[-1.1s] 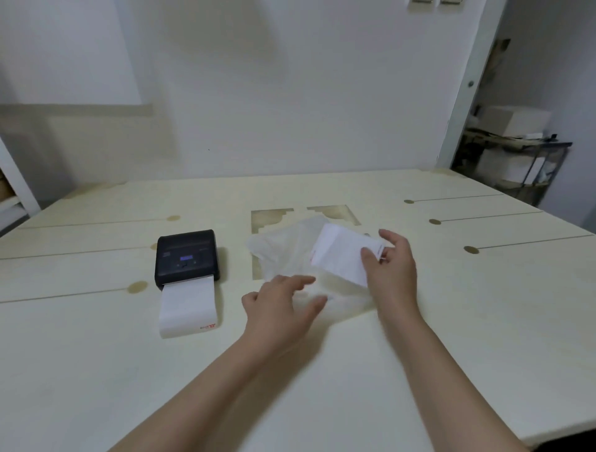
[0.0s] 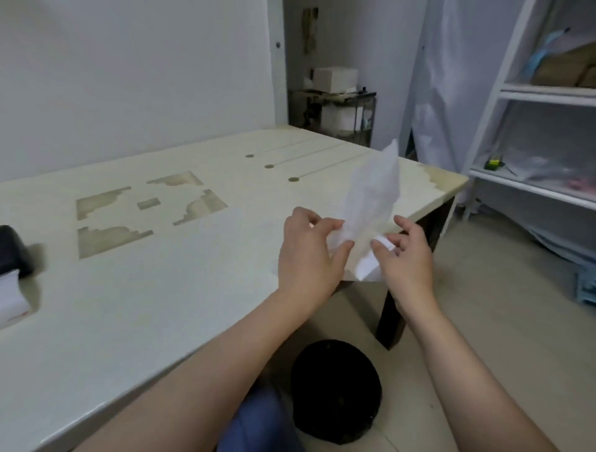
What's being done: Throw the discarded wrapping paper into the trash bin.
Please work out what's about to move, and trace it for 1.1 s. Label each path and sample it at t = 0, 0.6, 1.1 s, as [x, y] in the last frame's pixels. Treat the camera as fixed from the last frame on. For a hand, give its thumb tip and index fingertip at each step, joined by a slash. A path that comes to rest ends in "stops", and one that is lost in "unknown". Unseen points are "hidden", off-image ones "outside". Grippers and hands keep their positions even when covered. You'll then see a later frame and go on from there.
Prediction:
translucent wrapping with white paper slip: [369, 212] [365, 335] [333, 366]
left hand: [350, 237]/[340, 219] [358, 362]/[342, 323] [321, 382]/[317, 365]
right hand: [373, 238]/[394, 214] [382, 347]/[386, 332] [341, 395]/[342, 385]

